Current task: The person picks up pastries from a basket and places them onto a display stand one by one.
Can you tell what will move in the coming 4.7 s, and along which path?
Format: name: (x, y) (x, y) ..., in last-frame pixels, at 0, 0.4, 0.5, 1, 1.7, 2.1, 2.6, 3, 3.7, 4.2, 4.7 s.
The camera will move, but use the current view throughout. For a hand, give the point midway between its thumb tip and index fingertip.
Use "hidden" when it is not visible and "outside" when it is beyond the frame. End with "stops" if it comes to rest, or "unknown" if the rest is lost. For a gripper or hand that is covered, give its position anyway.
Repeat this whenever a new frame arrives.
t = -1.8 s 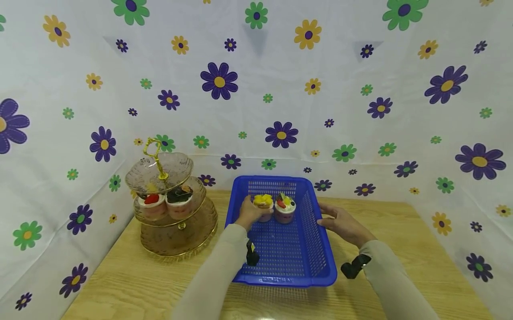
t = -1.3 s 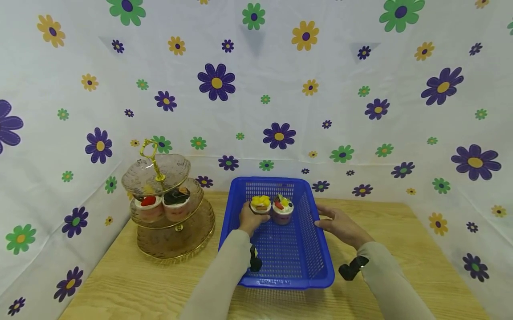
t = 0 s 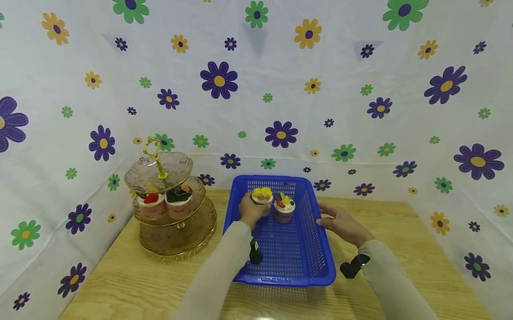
cup dessert with yellow mango topping: (262, 200) (268, 191) (268, 190) (260, 188) (229, 198) (213, 213) (204, 234) (198, 238) (190, 237) (189, 233) (186, 231)
left hand: (263, 198) (267, 189) (268, 187) (260, 185) (232, 197) (214, 212) (205, 232) (200, 236) (191, 234) (189, 232) (187, 229)

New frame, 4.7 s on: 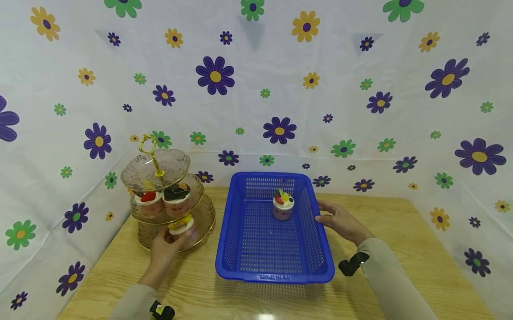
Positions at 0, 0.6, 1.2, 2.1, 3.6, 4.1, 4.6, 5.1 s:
left hand: (185, 227) (185, 228) (185, 228) (183, 231) (248, 186) (257, 166) (265, 179) (272, 201)

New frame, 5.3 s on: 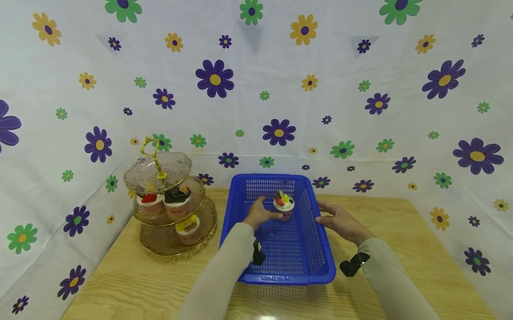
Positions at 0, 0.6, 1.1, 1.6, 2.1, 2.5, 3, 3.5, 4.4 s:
cup dessert with strawberry and mixed fruit topping: (283, 207) (283, 207) (283, 206) (283, 206) (284, 206) (284, 206) (286, 205) (281, 198) (238, 203)
left hand: (274, 205) (276, 208) (276, 205) (276, 204) (279, 204) (283, 204) (286, 201) (281, 194) (240, 199)

